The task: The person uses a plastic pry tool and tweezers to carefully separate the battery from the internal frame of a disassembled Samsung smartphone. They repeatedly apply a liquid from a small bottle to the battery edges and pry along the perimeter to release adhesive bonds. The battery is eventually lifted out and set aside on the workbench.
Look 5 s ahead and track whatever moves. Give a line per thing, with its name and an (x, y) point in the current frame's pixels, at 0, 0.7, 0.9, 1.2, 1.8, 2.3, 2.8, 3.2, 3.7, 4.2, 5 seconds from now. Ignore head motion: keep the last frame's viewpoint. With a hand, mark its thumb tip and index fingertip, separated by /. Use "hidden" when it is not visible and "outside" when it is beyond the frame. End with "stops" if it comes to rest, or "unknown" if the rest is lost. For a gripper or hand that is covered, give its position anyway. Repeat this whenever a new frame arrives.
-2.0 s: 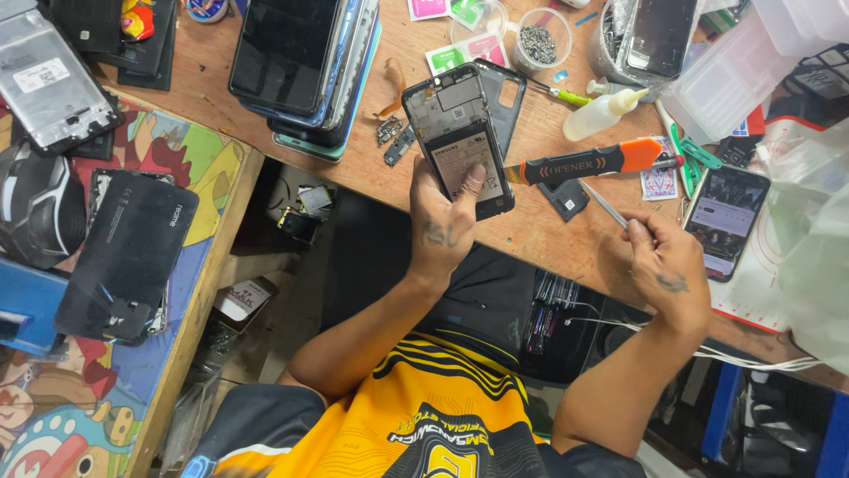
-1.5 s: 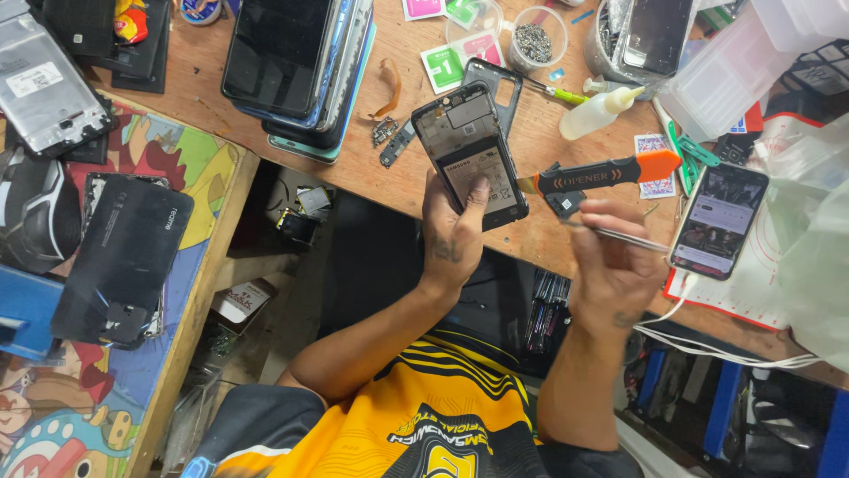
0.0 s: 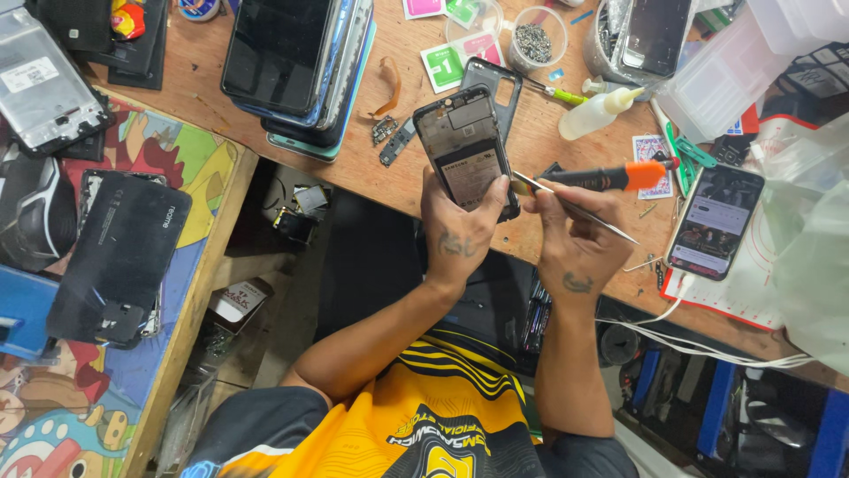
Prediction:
disassembled Samsung phone frame with battery: (466, 151) (487, 153) (486, 154) (482, 149) (461, 139) (465, 145) (477, 144) (475, 141) (471, 139) (487, 144) (490, 153)
orange and black opener pry tool: (597, 178) (586, 194) (586, 187) (582, 179) (589, 168) (589, 173) (596, 179) (593, 181) (595, 176) (611, 164) (625, 172)
metal tweezers: (576, 207) (580, 208) (587, 202) (573, 209) (571, 248) (564, 251) (579, 240) (579, 220) (575, 212) (568, 209) (593, 232)
left hand: (505, 179)/(479, 167) (536, 192)/(477, 165) (535, 190)/(476, 159) (532, 190)/(482, 168) (525, 173)/(498, 166) (530, 176)/(489, 155) (535, 178)/(478, 148) (530, 177)/(490, 144) (529, 174)/(504, 163) (534, 174)/(514, 163) (543, 186)/(511, 168)
right hand: (543, 195)/(561, 190) (550, 191)/(566, 189) (556, 187)/(571, 190) (546, 193)/(559, 198) (552, 235)/(569, 236) (539, 230)/(553, 233) (546, 220)/(558, 223) (547, 212)/(557, 210) (547, 211)/(555, 209) (557, 208)/(567, 208) (637, 194)/(616, 175)

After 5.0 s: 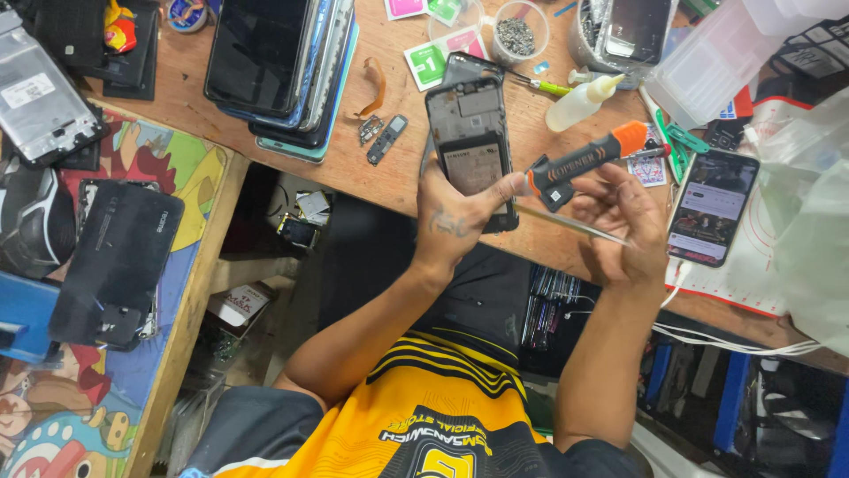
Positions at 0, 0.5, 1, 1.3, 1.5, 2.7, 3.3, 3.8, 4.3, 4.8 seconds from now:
disassembled Samsung phone frame with battery: (471, 150) (453, 140) (457, 143) (451, 136) (469, 137) (476, 153) (474, 150) (462, 141) (469, 153) (462, 169)
orange and black opener pry tool: (582, 159) (657, 182) (644, 189) (636, 194) stops
metal tweezers: (574, 224) (561, 216) (564, 205) (567, 168) (599, 135) (611, 154) (598, 142) (581, 114) (586, 150) (571, 198)
small squeeze bottle with yellow nozzle: (581, 104) (581, 104) (591, 108) (652, 104) (716, 182) (598, 184) (638, 195) (650, 154) (609, 132) (612, 133)
left hand: (522, 180)/(493, 165) (496, 167)/(460, 152) (456, 147)/(460, 144) (447, 151)/(455, 140) (469, 161)/(463, 146) (471, 183)/(467, 149) (460, 166)/(468, 143) (457, 157)/(458, 144) (462, 160)/(460, 152) (465, 166)/(457, 160)
right hand: (623, 187)/(603, 169) (639, 171)/(653, 165) (566, 138)/(605, 98) (616, 120)/(647, 96) (681, 217)/(722, 178) (586, 205)/(606, 173) (623, 219)/(668, 184) (620, 172)/(652, 141) (570, 142)/(611, 128) (587, 231)/(568, 187)

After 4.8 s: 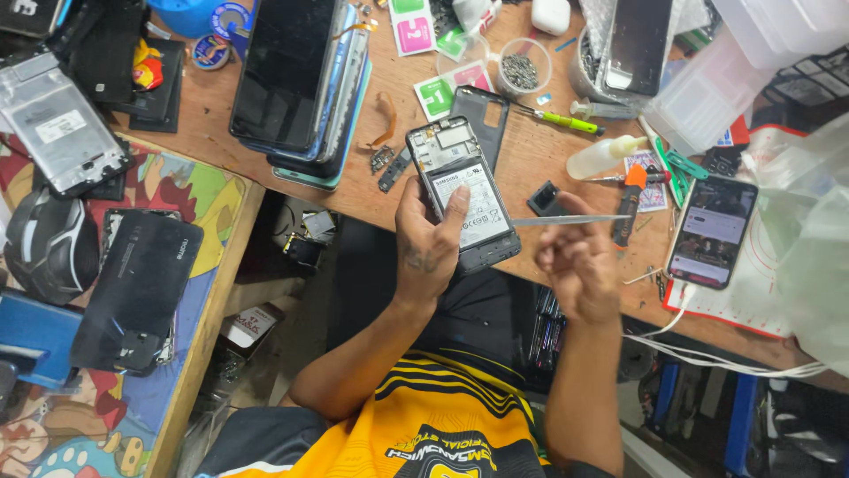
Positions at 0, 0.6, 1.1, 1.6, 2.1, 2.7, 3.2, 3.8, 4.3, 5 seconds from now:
metal tweezers: (570, 219) (571, 240) (552, 237) (563, 257) (553, 264) (558, 270) (553, 247) (556, 246) (563, 238) (560, 228)
left hand: (466, 188)/(458, 182) (504, 208)/(467, 185) (512, 220)/(468, 191) (511, 214)/(465, 196) (510, 212)/(464, 197) (510, 210)/(473, 189) (504, 216)/(469, 184) (499, 212)/(465, 181) (504, 208)/(469, 184) (505, 204)/(459, 184)
right hand: (586, 251)/(568, 208) (552, 235)/(539, 228) (545, 232)/(530, 227) (529, 245)/(525, 238) (520, 247)/(520, 239) (542, 254)/(536, 243) (537, 245)/(527, 236) (534, 242)/(530, 234) (530, 236)/(531, 227) (518, 226)/(522, 222)

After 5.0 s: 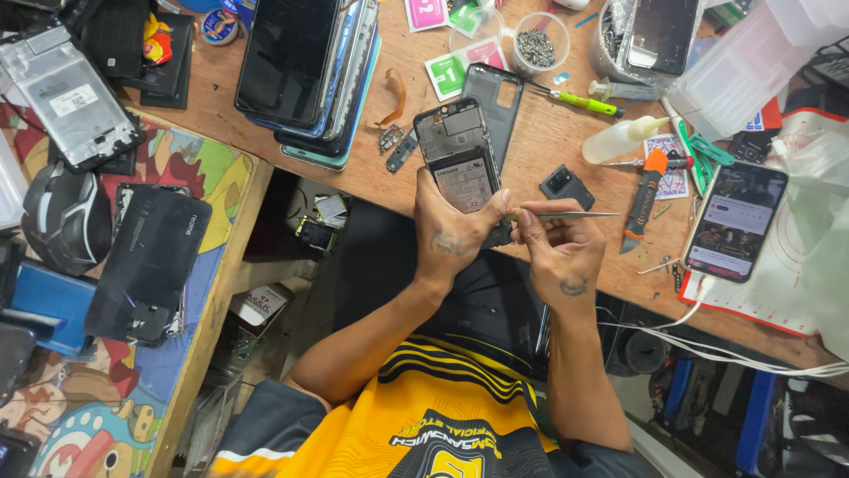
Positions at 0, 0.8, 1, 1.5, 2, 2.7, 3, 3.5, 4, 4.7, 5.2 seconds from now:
disassembled Samsung phone frame with battery: (462, 169) (466, 172) (467, 175) (473, 171) (470, 188) (476, 190) (465, 183) (458, 188) (480, 177) (466, 173) (466, 174)
metal tweezers: (565, 215) (562, 222) (557, 224) (570, 232) (555, 226) (572, 232) (575, 231) (570, 245) (548, 243) (523, 223) (513, 220)
left hand: (508, 191)/(462, 171) (508, 204)/(470, 169) (505, 208)/(469, 168) (496, 187)/(461, 176) (444, 153)/(502, 147) (469, 154)/(507, 148) (435, 150)/(492, 130) (421, 167)/(485, 139) (429, 139)/(514, 131) (416, 145)/(500, 131) (422, 148)/(496, 136)
right hand: (522, 214)/(527, 209) (535, 223)/(533, 215) (534, 224)/(530, 218) (541, 221)/(541, 213) (540, 227)/(539, 216) (529, 230)/(532, 218) (538, 225)/(541, 216) (530, 235)/(540, 228) (564, 264)/(571, 229) (545, 247)/(528, 211) (536, 240)/(518, 210)

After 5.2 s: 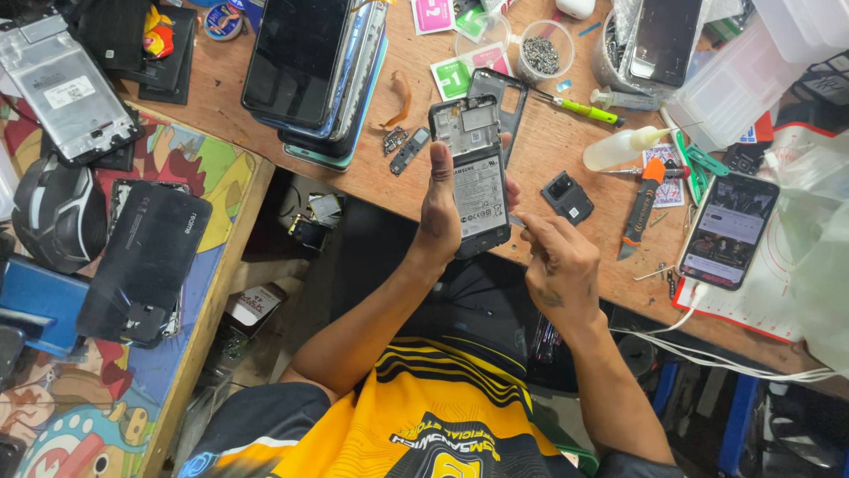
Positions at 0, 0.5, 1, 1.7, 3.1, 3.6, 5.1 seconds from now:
disassembled Samsung phone frame with battery: (472, 175) (473, 181) (501, 161) (504, 150) (521, 147) (518, 153) (562, 143)
metal tweezers: (519, 222) (519, 232) (539, 214) (461, 257) (581, 243) (567, 258) (649, 227)
left hand: (430, 148)/(503, 138) (426, 149)/(508, 149) (472, 148)/(489, 168) (498, 147)/(547, 146) (542, 195)/(499, 133) (533, 207)/(509, 137) (530, 149)/(515, 111)
right hand: (541, 241)/(524, 212) (527, 237)/(527, 225) (539, 224)/(545, 219) (583, 218)/(562, 218) (523, 220)/(533, 195) (519, 225)/(528, 205) (576, 208)/(576, 184)

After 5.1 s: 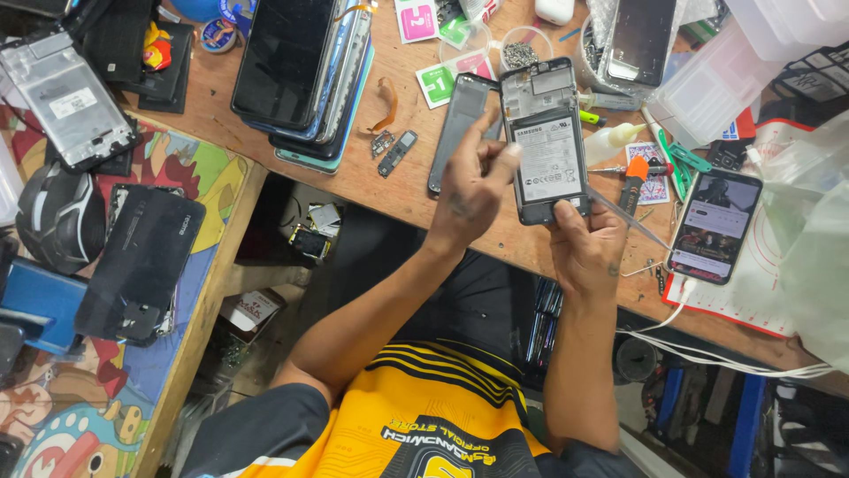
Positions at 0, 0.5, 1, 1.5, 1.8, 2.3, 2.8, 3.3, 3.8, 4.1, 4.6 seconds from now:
disassembled Samsung phone frame with battery: (547, 141) (497, 148) (479, 159) (471, 153) (457, 153) (471, 169) (483, 182) (500, 183) (463, 166) (462, 165) (478, 173)
orange and black opener pry tool: (630, 194) (630, 194) (630, 194) (630, 194) (630, 194) (630, 194) (630, 194) (630, 194) (636, 199) (677, 207) (560, 244)
metal tweezers: (626, 218) (582, 216) (634, 209) (615, 225) (592, 156) (562, 167) stops
left hand: (514, 147)/(500, 110) (458, 115)/(534, 108) (441, 120)/(512, 126) (421, 132)/(501, 115) (453, 150)/(482, 116) (443, 153)/(488, 131) (456, 182)/(505, 147) (484, 205)/(519, 154) (415, 148)/(486, 121) (409, 142)/(487, 123) (424, 149)/(507, 131)
right hand: (562, 205)/(563, 182) (573, 213)/(560, 190) (675, 210)/(647, 207) (584, 219)/(584, 213) (582, 188)/(592, 162) (508, 219)/(540, 172) (474, 252)/(508, 190) (479, 250)/(514, 190) (604, 212)/(651, 195) (636, 220)/(650, 217) (529, 242)/(548, 228)

